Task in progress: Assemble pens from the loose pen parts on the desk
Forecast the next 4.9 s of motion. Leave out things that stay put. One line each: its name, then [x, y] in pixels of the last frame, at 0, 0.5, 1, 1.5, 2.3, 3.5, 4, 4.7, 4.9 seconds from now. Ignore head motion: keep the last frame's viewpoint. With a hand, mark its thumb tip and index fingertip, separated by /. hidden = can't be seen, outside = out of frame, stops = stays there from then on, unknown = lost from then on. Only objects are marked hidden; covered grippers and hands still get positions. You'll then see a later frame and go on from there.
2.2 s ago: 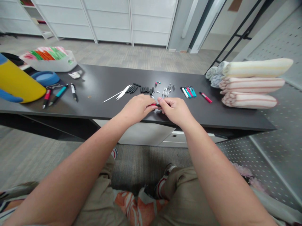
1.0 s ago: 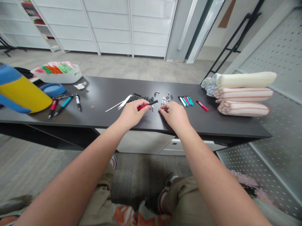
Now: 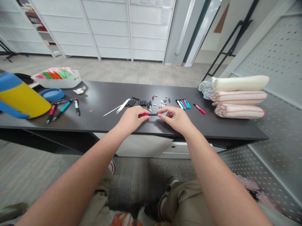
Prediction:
red pen with black grip: [147, 115] [148, 117] [149, 117] [148, 115] [148, 116] [149, 118] [145, 112] [134, 100] [135, 105]
left hand: [150, 117]/[151, 116] [151, 119]/[151, 118] [152, 119]/[151, 119] [151, 118]/[151, 117] [151, 118]/[151, 118] [152, 120]/[152, 121] [150, 114]/[149, 116] [135, 101]/[138, 105] [137, 106]/[138, 109]
right hand: [158, 116]/[157, 114] [157, 118]/[157, 118] [155, 120]/[155, 118] [158, 118]/[158, 116] [157, 118]/[156, 118] [156, 121]/[156, 122] [172, 105]/[172, 109] [161, 115]/[162, 113] [163, 114]/[163, 113]

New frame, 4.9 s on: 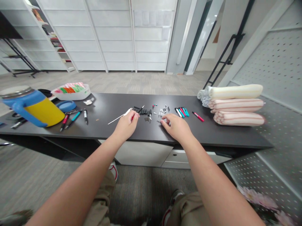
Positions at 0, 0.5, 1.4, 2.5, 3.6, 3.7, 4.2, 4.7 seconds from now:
red pen with black grip: [136, 114] [141, 125] [142, 125] [146, 127] [146, 130] stops
silver pen tip cone: hidden hidden [170, 110] [156, 126] [154, 130] stops
left hand: [138, 115]/[139, 118] [144, 124]/[140, 126] [143, 124]/[140, 126] [148, 129]/[144, 130] [149, 131]/[145, 132] stops
right hand: [162, 122]/[162, 121] [170, 115]/[171, 108] [170, 111]/[172, 112] [157, 127]/[158, 125] [154, 129]/[156, 134] [155, 130]/[156, 133] [154, 130]/[157, 135] [155, 130]/[157, 136]

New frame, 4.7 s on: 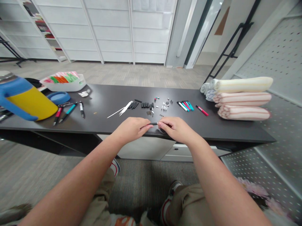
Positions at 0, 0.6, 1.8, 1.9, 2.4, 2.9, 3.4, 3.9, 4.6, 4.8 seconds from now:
red pen with black grip: [150, 124] [150, 125] [145, 121] [142, 113] [122, 110] [123, 109] [124, 110] [124, 109] [125, 109] [126, 111]
silver pen tip cone: [158, 124] [158, 125] [156, 117] [148, 108] [134, 105] [119, 103] [122, 105] [123, 104] [125, 104] hidden
left hand: [151, 127]/[149, 128] [151, 128]/[148, 129] [149, 122]/[149, 122] [144, 116]/[147, 115] [115, 95]/[121, 114] [133, 102]/[124, 117] [134, 104]/[126, 119] [134, 104]/[127, 119] [136, 105]/[127, 118] [137, 107]/[128, 120]
right hand: [159, 124]/[161, 130] [158, 126]/[160, 130] [158, 122]/[164, 129] [158, 122]/[165, 128] [157, 124]/[165, 130] [156, 125]/[163, 130] [156, 125]/[163, 130] [156, 126]/[163, 130] [161, 127]/[173, 127] [165, 128]/[174, 128]

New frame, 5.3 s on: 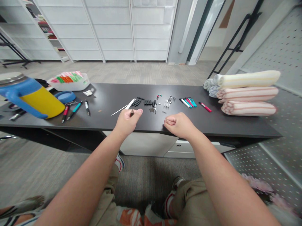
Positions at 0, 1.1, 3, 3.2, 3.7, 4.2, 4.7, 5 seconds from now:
red pen with black grip: [132, 113] [135, 115] [138, 108] [139, 112] [144, 115] [144, 113] [142, 114] [136, 115]
left hand: [141, 110]/[132, 122] [144, 112]/[133, 121] [142, 108]/[140, 116] [145, 110]/[142, 116] [147, 114]/[146, 115] [148, 113]/[146, 116] [146, 112]/[146, 118] [144, 108]/[137, 121]
right hand: [167, 125]/[177, 124] [166, 117]/[177, 116] unknown

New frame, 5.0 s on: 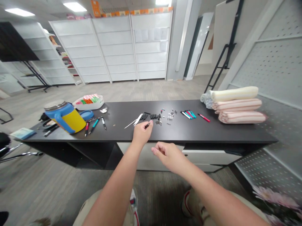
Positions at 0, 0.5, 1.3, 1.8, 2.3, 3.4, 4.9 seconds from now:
red pen with black grip: [147, 126] [148, 134] [136, 126] [140, 127] [139, 124] stops
small red and silver pen push button: [162, 111] [162, 111] [162, 111] [162, 110] [158, 110] [155, 127] [153, 129]
left hand: [153, 120]/[147, 131] [137, 118]/[139, 132] [137, 122]/[140, 124] [140, 122]/[144, 124] [137, 120]/[142, 118] stops
right hand: [152, 147]/[157, 154] [152, 146]/[153, 145] [162, 129]/[164, 132] [161, 112]/[165, 112] [159, 111]/[159, 111] [154, 129]/[156, 130] [154, 131]/[154, 134]

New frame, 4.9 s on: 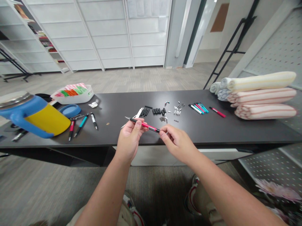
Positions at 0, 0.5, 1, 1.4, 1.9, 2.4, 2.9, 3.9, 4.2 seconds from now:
red pen with black grip: [144, 125] [144, 125] [144, 126] [144, 125] [144, 125] [144, 127] [145, 128] [148, 129] [148, 130]
silver pen tip cone: [127, 117] [127, 117] [128, 116] [128, 117] [128, 116] [129, 115] [131, 115] [139, 113] [140, 114]
left hand: [142, 121]/[143, 121] [142, 121]/[143, 121] [142, 121]/[143, 121] [141, 120]/[143, 121] [141, 120]/[143, 121] [142, 120]/[144, 123] [143, 121]/[145, 124] [147, 123]/[149, 127] [148, 123]/[150, 128]
right hand: [160, 134]/[160, 137] [161, 133]/[160, 139] [160, 134]/[160, 139] [160, 135]/[160, 141] [159, 137]/[159, 143] [158, 139]/[156, 143] [157, 142]/[157, 146] [154, 147]/[158, 152] [154, 149]/[158, 152]

